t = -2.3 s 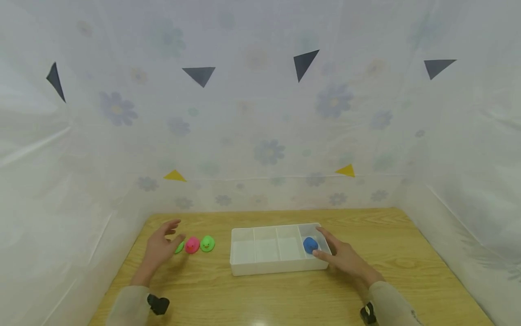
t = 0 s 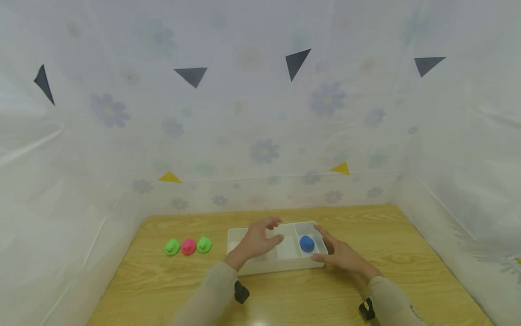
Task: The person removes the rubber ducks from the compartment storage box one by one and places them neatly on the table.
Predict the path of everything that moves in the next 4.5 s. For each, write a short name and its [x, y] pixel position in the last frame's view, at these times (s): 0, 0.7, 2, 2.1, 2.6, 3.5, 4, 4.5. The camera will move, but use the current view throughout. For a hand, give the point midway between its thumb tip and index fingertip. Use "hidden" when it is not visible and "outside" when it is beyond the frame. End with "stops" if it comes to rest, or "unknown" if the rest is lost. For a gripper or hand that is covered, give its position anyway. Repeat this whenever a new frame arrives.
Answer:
blue rubber duck: [307, 244] [307, 244] [307, 244] [307, 244] [307, 244] [307, 237] [302, 230] [289, 223]
left hand: [285, 228] [303, 234] [310, 243] [311, 244] [311, 245] [312, 236] [308, 230] [297, 222]

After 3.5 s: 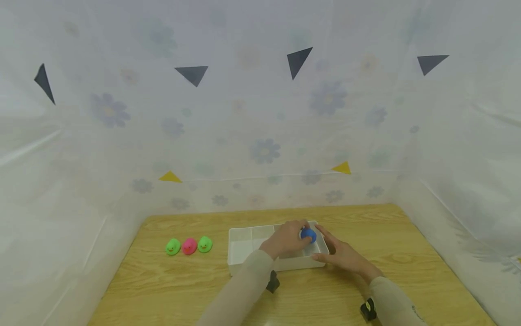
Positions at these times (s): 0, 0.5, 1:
blue rubber duck: [309, 236] [303, 229] [291, 223]
left hand: [313, 235] [309, 229] [298, 221]

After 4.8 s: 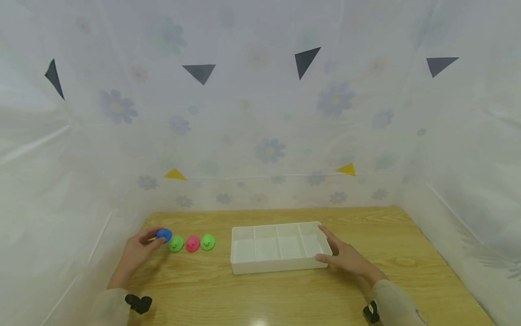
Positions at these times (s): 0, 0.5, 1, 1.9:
left hand: [166, 233] [163, 238] [162, 241] [162, 244]

